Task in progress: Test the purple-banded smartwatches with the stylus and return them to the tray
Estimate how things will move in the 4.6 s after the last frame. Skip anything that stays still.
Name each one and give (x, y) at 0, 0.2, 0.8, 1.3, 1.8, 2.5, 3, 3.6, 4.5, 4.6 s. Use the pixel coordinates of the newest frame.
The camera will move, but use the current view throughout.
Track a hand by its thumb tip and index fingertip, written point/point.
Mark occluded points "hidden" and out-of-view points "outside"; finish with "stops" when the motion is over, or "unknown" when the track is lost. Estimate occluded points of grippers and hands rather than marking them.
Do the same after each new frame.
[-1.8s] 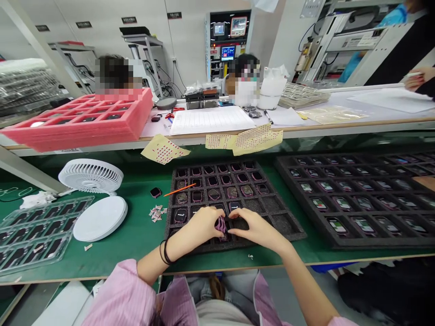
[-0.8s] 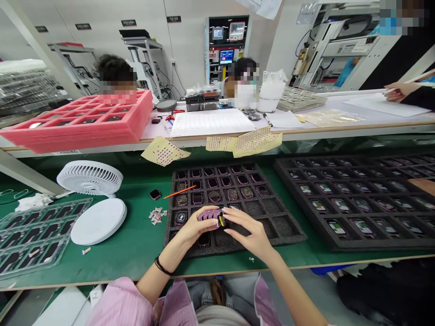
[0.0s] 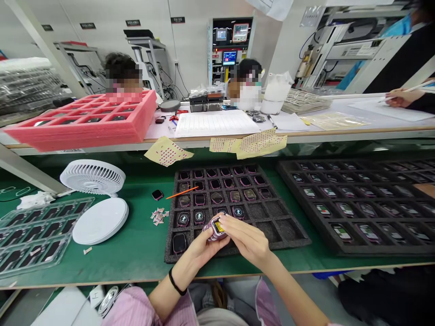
stack of purple smartwatch bodies: (217, 227) (218, 232) (217, 236) (219, 237) (220, 237) (218, 239) (219, 238) (201, 234) (208, 224) (209, 225)
left hand: (216, 230)/(222, 217) (218, 234)/(224, 220) (218, 240)/(221, 224) (218, 234)/(221, 232) (219, 233)/(220, 232) (218, 233)/(220, 232) (217, 240)/(226, 220) (187, 238)/(189, 217) (184, 226)/(189, 225) (190, 234)/(199, 235)
right hand: (231, 235)/(223, 226) (235, 239)/(224, 231) (239, 247)/(227, 238) (233, 240)/(224, 234) (234, 237)/(223, 231) (227, 251)/(219, 229) (219, 240)/(214, 219) (201, 228)/(196, 216) (212, 213)/(196, 210) (212, 213)/(196, 210)

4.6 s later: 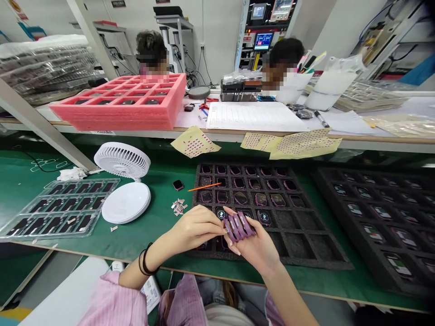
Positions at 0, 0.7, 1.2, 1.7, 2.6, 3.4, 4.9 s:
stack of purple smartwatch bodies: (239, 226) (235, 238) (228, 249) (230, 236) (238, 226) (245, 227) (236, 235)
left hand: (220, 234)/(230, 237) (221, 246)/(229, 248) (219, 260)/(215, 248) (185, 206)/(182, 208) (226, 221)/(225, 216) (234, 232)/(235, 213) (218, 238)/(231, 241)
right hand: (243, 215)/(223, 208) (237, 228)/(219, 215) (228, 239)/(218, 247) (233, 225)/(222, 211) (244, 220)/(241, 200) (243, 224)/(248, 203) (236, 222)/(220, 217)

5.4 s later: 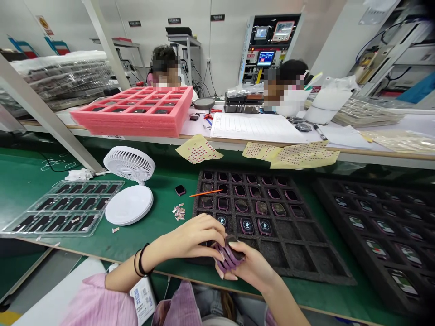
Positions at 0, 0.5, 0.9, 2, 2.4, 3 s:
stack of purple smartwatch bodies: (229, 254) (216, 258) (226, 248) (226, 257) (224, 259) (242, 231)
left hand: (222, 259)/(224, 250) (205, 246)/(202, 233) (184, 213)/(184, 212) (219, 252)/(225, 252) (225, 255)/(226, 240) (233, 232)/(248, 220)
right hand: (228, 241)/(220, 252) (217, 247)/(205, 238) (228, 235)/(216, 224) (226, 241)/(215, 255) (225, 243)/(211, 244) (234, 231)/(249, 205)

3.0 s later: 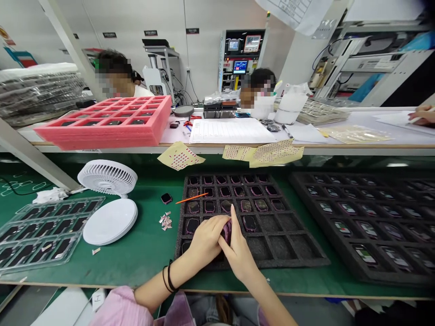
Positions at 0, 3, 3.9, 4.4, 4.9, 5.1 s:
stack of purple smartwatch bodies: (226, 232) hidden (243, 227) (293, 225) (304, 225) (303, 227)

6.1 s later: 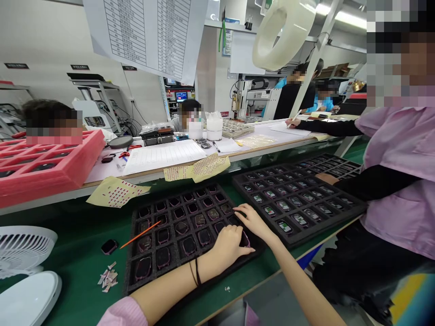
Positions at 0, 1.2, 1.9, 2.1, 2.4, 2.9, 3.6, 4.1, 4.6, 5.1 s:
pair of purple smartwatch bodies: hidden (134, 298) (136, 307) (141, 306) (135, 303) (152, 281) (148, 279) (153, 279) (163, 276) (170, 270)
left hand: (253, 253)/(241, 234) (167, 294)/(179, 277) (127, 322)/(148, 291) (127, 323)/(149, 286) (131, 314)/(141, 288) (159, 293)/(150, 270) (147, 280)/(156, 265) (153, 276)/(157, 271) (169, 285)/(166, 261) (110, 285)/(116, 282)
right hand: (236, 213)/(232, 211) (244, 225)/(237, 218) (249, 232)/(241, 230) (246, 232)/(242, 227) (225, 250)/(218, 244) (162, 276)/(155, 264) (164, 279)/(145, 277) (166, 283)/(149, 269) (169, 274)/(165, 251) (171, 263)/(165, 257)

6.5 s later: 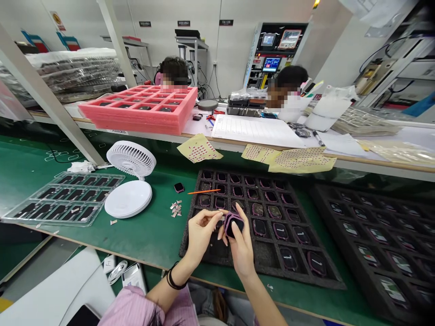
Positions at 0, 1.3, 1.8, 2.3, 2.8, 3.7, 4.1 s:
pair of purple smartwatch bodies: (233, 225) (225, 232) (229, 228) (237, 224) (245, 222) (243, 223) (235, 232)
left hand: (224, 214)/(224, 216) (195, 213)/(197, 213) (179, 206)/(180, 207) (230, 219)/(235, 211) (235, 223)/(240, 212) (235, 231)/(245, 212) (236, 238)/(243, 221)
right hand: (234, 222)/(236, 205) (225, 226)/(223, 209) (231, 223)/(230, 207) (240, 221)/(243, 205) (246, 223)/(252, 207) (235, 223)/(247, 202) (235, 232)/(231, 213)

